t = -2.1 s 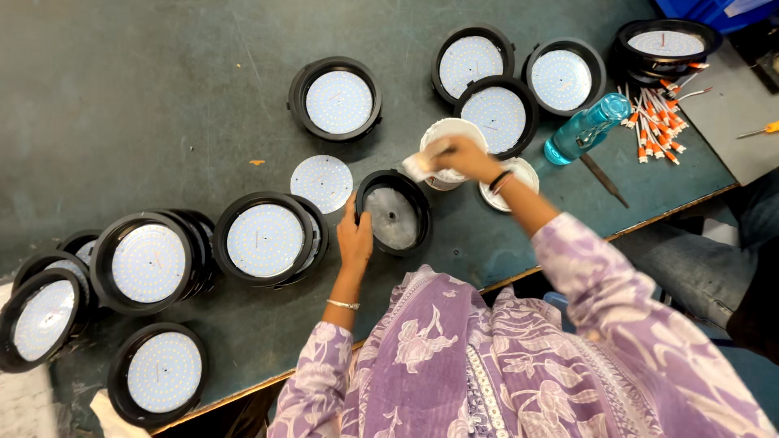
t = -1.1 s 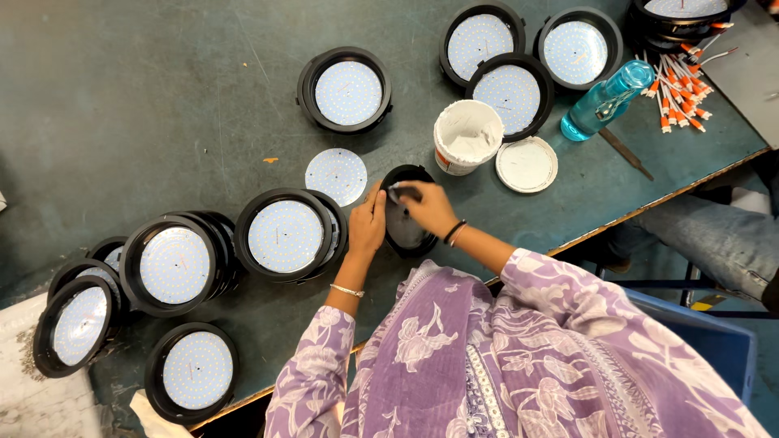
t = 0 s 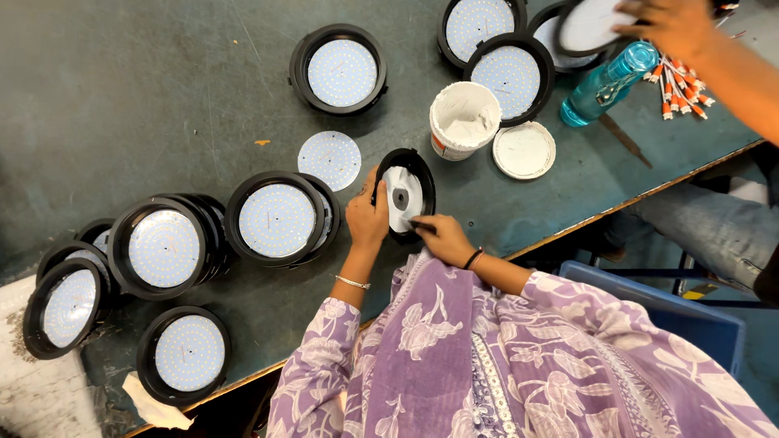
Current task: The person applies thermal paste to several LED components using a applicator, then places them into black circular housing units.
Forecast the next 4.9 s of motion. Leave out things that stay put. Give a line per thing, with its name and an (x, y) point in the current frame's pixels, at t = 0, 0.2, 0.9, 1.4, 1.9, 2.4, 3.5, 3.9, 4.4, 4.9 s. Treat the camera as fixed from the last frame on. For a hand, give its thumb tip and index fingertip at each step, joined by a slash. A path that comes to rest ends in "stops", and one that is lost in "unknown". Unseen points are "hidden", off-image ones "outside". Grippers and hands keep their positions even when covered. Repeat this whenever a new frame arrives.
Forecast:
round white LED board: (329, 161) (329, 161) (338, 168) (370, 167) (364, 157) (362, 157) (340, 143) (350, 142) (391, 165) (400, 179)
flat gray paste applicator: (415, 224) (415, 180) (495, 132) (459, 120) (476, 118) (461, 136) (493, 95) (470, 101) (415, 143) (440, 141)
left hand: (383, 182)/(378, 163) (386, 186)/(382, 169) (364, 179)/(320, 136) (364, 196)/(361, 134) (360, 197)/(379, 132) (358, 200)/(387, 143) (354, 162)/(353, 115) (358, 143)/(355, 106) (367, 175)/(373, 122) (391, 208)/(377, 133)
right hand: (419, 229)/(412, 220) (422, 192)/(410, 181) (488, 141)/(487, 129) (469, 123)/(464, 119) (477, 124)/(475, 117) (454, 137)/(463, 130) (493, 95)/(498, 86) (473, 102)/(477, 90) (413, 146)/(408, 135) (437, 139)/(437, 127)

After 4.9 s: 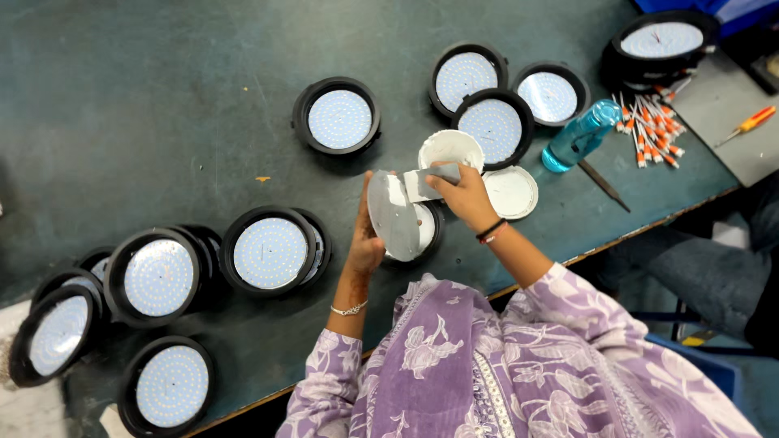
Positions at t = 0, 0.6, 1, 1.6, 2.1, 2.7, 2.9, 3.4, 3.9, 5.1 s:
black circular housing: (420, 231) (420, 231) (420, 231) (420, 231) (420, 231) (420, 231) (420, 231) (408, 228) (411, 224) (343, 222)
round white LED board: (393, 215) (398, 213) (384, 212) (379, 213) (379, 214) (370, 210) (385, 209) (406, 226) (406, 225) (345, 222)
flat gray paste applicator: (431, 181) (409, 191) (403, 232) (406, 206) (415, 206) (414, 215) (408, 209) (516, 211) (456, 190) (549, 188)
left hand: (384, 243)/(371, 173) (396, 232)/(374, 172) (360, 212)/(367, 173) (354, 218)/(354, 172) (364, 228)/(352, 175) (355, 224)/(346, 173) (376, 224)/(358, 170) (419, 242)/(408, 224) (457, 239)/(449, 225) (468, 201)/(473, 206)
right hand: (428, 179)/(428, 168) (404, 202)/(397, 188) (426, 247)/(416, 246) (415, 217)/(403, 210) (408, 211)/(398, 202) (415, 222)/(406, 214) (410, 217)/(400, 208) (510, 217)/(512, 205) (462, 212)/(455, 195) (563, 196)/(561, 182)

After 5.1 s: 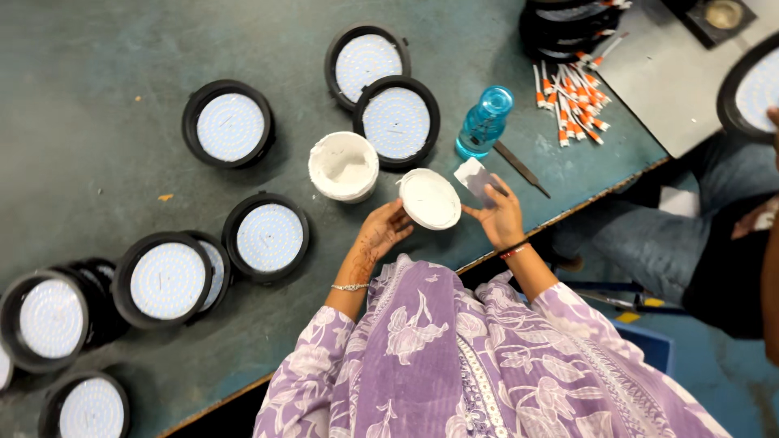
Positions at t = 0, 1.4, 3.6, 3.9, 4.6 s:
flat gray paste applicator: (476, 180) (345, 167) hidden hidden hidden
white thermal paste tub: (343, 167) (327, 185) hidden hidden hidden
white round tub lid: (430, 198) (328, 173) hidden hidden hidden
left hand: (398, 202)/(404, 206) (300, 177)/(281, 171) (250, 217)/(265, 214) (277, 284)/(288, 272) (433, 268)/(435, 257)
right hand: (489, 188)/(487, 173) (372, 186)/(357, 177) (390, 271)/(374, 249) (389, 229)/(390, 204) (538, 255)/(511, 253)

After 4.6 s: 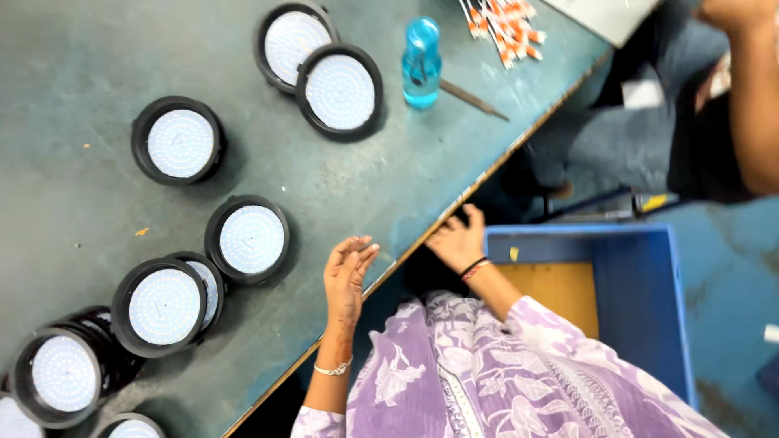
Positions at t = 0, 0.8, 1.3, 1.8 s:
left hand: (353, 256)/(356, 243) (429, 163)/(409, 115) (329, 135)/(328, 120) (308, 162)/(300, 147)
right hand: (468, 206)/(443, 210) (425, 124)/(415, 96) (443, 164)/(427, 154) (413, 43)/(395, 38)

